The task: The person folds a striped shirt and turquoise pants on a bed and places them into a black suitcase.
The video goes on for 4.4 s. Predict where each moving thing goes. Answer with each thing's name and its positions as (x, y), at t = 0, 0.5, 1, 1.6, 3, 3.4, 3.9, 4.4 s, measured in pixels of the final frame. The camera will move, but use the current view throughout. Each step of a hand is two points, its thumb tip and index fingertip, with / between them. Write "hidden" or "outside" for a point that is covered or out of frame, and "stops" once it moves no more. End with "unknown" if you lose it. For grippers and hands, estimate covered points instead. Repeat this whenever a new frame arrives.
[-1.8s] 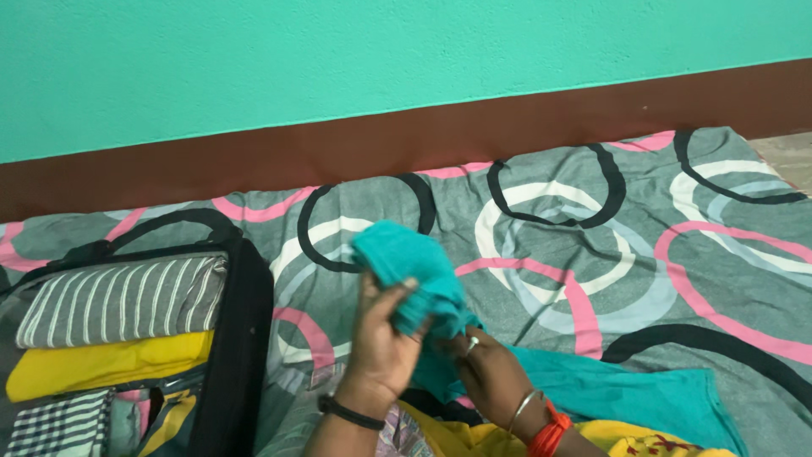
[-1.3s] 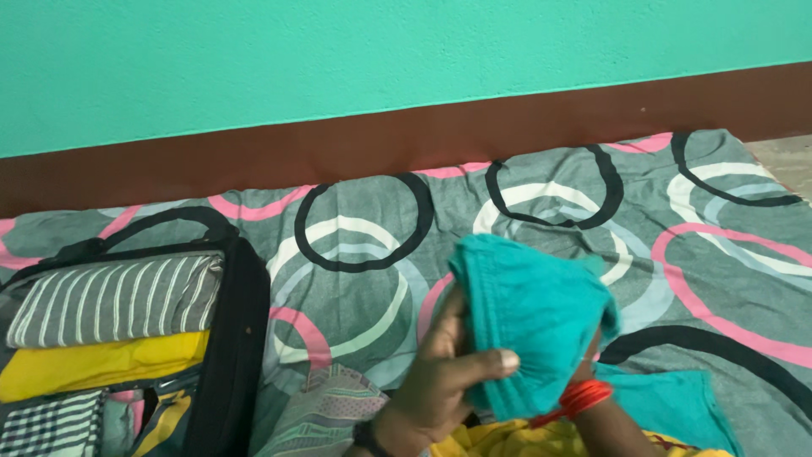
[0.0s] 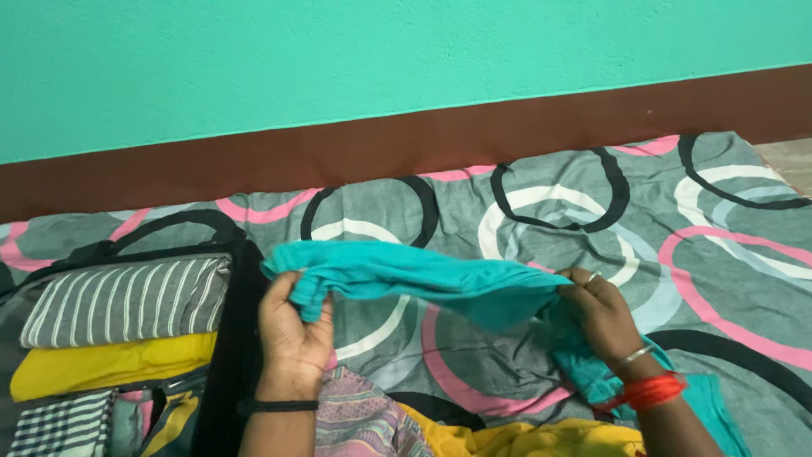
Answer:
turquoise pants: (469, 286) (484, 335) (488, 368) (421, 278) (344, 290) (349, 293) (396, 279) (489, 325)
left hand: (295, 273)/(295, 270) (389, 291)/(409, 273) (484, 346)/(462, 336) (363, 272)/(355, 273) (257, 259)/(253, 274) (270, 262)/(261, 274) (278, 258)/(264, 274) (354, 271)/(316, 255)
right hand: (565, 290)/(550, 289) (537, 311)/(524, 306) (491, 340)/(483, 313) (544, 309)/(534, 289) (508, 337)/(504, 311) (489, 342)/(499, 333) (594, 273)/(587, 267) (692, 296)/(683, 294)

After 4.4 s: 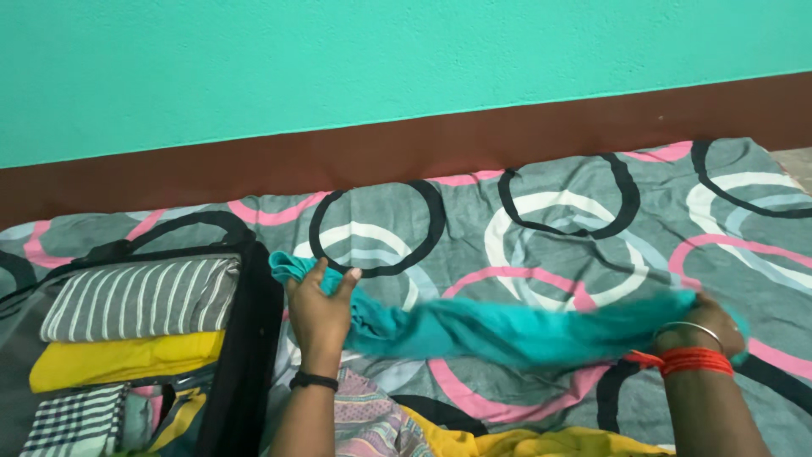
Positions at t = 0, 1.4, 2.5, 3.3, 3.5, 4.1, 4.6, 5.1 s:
turquoise pants: (495, 330) (459, 329) (454, 328) (533, 330) (521, 345) (492, 240) (442, 295) (452, 356)
left hand: (360, 274)/(323, 258) (451, 352)/(465, 321) (451, 352)/(450, 338) (283, 263)/(259, 220) (290, 269)/(281, 219) (300, 270)/(269, 223) (387, 315)/(409, 247) (349, 252)/(370, 229)
right hand: (705, 304)/(696, 302) (483, 317)/(477, 317) (467, 335)/(475, 322) (767, 242)/(729, 226) (708, 247)/(676, 241) (677, 241)/(711, 211) (458, 357)/(458, 301) (454, 382)/(466, 388)

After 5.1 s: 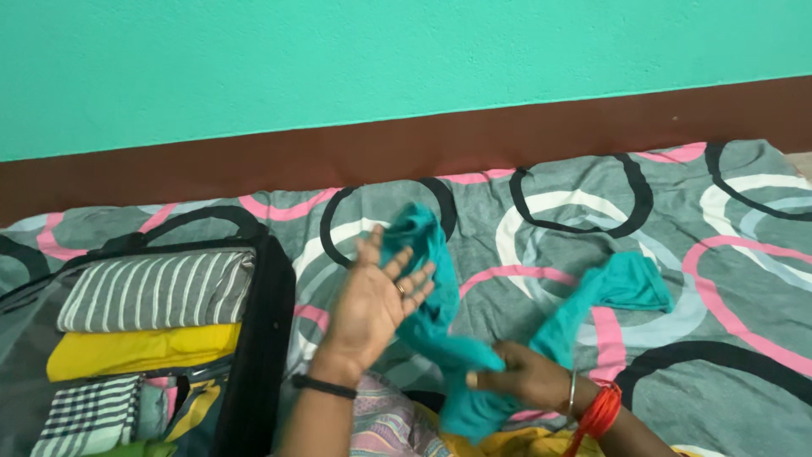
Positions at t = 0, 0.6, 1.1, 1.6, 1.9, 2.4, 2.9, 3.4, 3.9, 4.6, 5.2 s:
turquoise pants: (467, 355) (505, 316) (503, 324) (508, 318) (506, 300) (506, 319) (507, 312) (524, 329) (525, 329) (532, 327) (512, 315)
left hand: (368, 248)/(388, 226) (433, 280)/(471, 326) (453, 295)/(460, 287) (470, 303)/(487, 302) (417, 275)/(448, 271) (448, 278)/(442, 270) (424, 278)/(421, 265) (447, 311)/(451, 317) (481, 340)/(478, 361) (468, 320)/(482, 332) (422, 281)/(429, 275)
right hand: (469, 381)/(480, 387) (534, 303)/(507, 299) (528, 286)/(503, 292) (564, 288)/(526, 285) (573, 274)/(565, 280) (587, 266)/(569, 289) (599, 260)/(588, 266) (587, 282)/(587, 272) (582, 283)/(583, 280) (599, 273)/(599, 266) (600, 272)/(600, 265)

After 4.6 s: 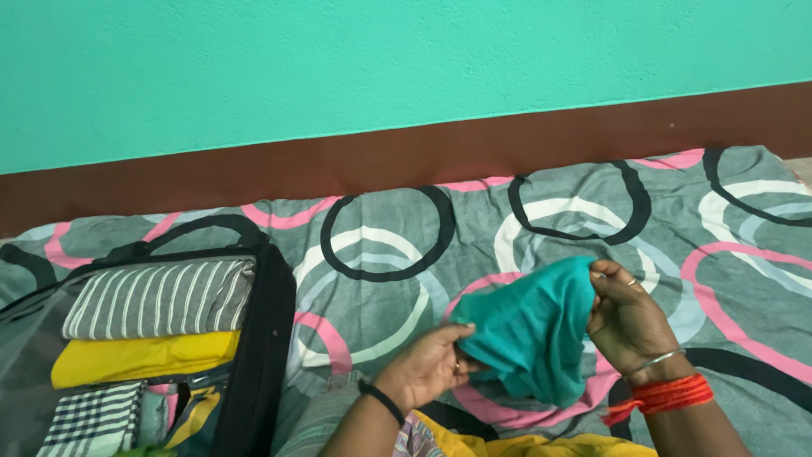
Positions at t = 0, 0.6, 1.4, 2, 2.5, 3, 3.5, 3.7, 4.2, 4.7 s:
turquoise pants: (530, 328) (510, 316) (519, 330) (508, 304) (535, 339) (520, 279) (502, 268) (503, 262) (533, 303) (556, 320)
left hand: (466, 321)/(480, 333) (421, 282)/(428, 277) (459, 309)/(461, 310) (435, 285)/(410, 248) (489, 319)/(455, 269) (455, 222)/(450, 180) (434, 104)/(408, 34) (437, 125)/(394, 55) (476, 199)/(437, 93) (470, 186)/(440, 98)
right hand: (596, 274)/(596, 267) (596, 273)/(596, 266) (557, 293)/(549, 305) (603, 274)/(572, 279) (561, 293)/(544, 302) (608, 191)/(580, 197) (620, 99)/(597, 92) (647, 87)/(626, 96) (613, 214)/(592, 168) (634, 203)/(625, 178)

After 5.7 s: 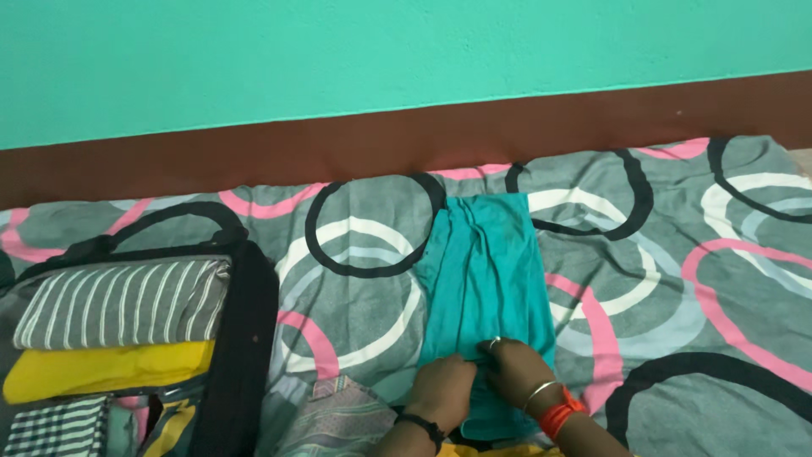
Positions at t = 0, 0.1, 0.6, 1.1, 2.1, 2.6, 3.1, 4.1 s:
left hand: (459, 389)/(468, 384) (458, 396)/(464, 392) (499, 375)/(497, 366) (463, 380)/(468, 377) (460, 401)/(456, 397) (457, 329)/(436, 293) (462, 357)/(455, 335) (462, 402)/(457, 340)
right hand: (488, 369)/(480, 347) (489, 368)/(479, 351) (509, 298)/(510, 289) (504, 292)/(506, 286) (488, 357)/(480, 349) (492, 367)/(476, 351) (513, 353)/(506, 353) (540, 371)/(532, 351)

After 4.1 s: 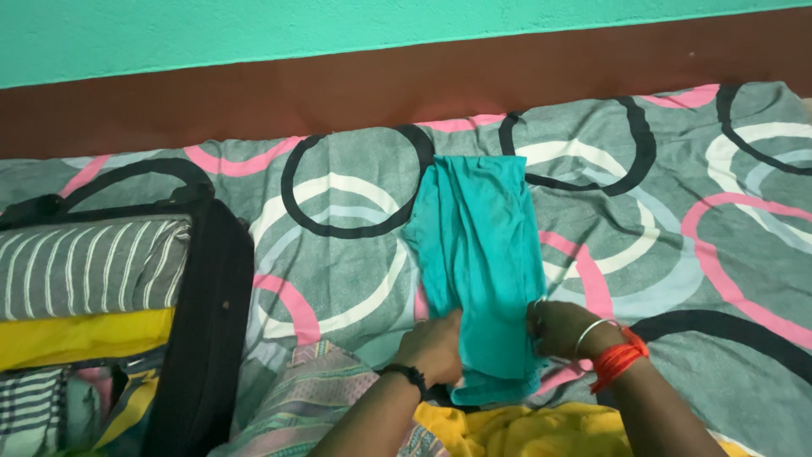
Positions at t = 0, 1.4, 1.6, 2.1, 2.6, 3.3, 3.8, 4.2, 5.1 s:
left hand: (459, 381)/(454, 317) (461, 345)/(468, 341) (457, 344)/(466, 335) (479, 353)/(467, 340) (460, 355)/(445, 351) (486, 416)/(461, 368) (473, 361)/(451, 330) (470, 354)/(453, 350) (480, 356)/(461, 315)
right hand: (540, 348)/(532, 327) (484, 391)/(491, 343) (503, 368)/(496, 343) (465, 406)/(474, 335) (499, 375)/(490, 341) (508, 396)/(492, 360) (498, 352)/(503, 347) (499, 358)/(503, 354) (505, 345)/(521, 292)

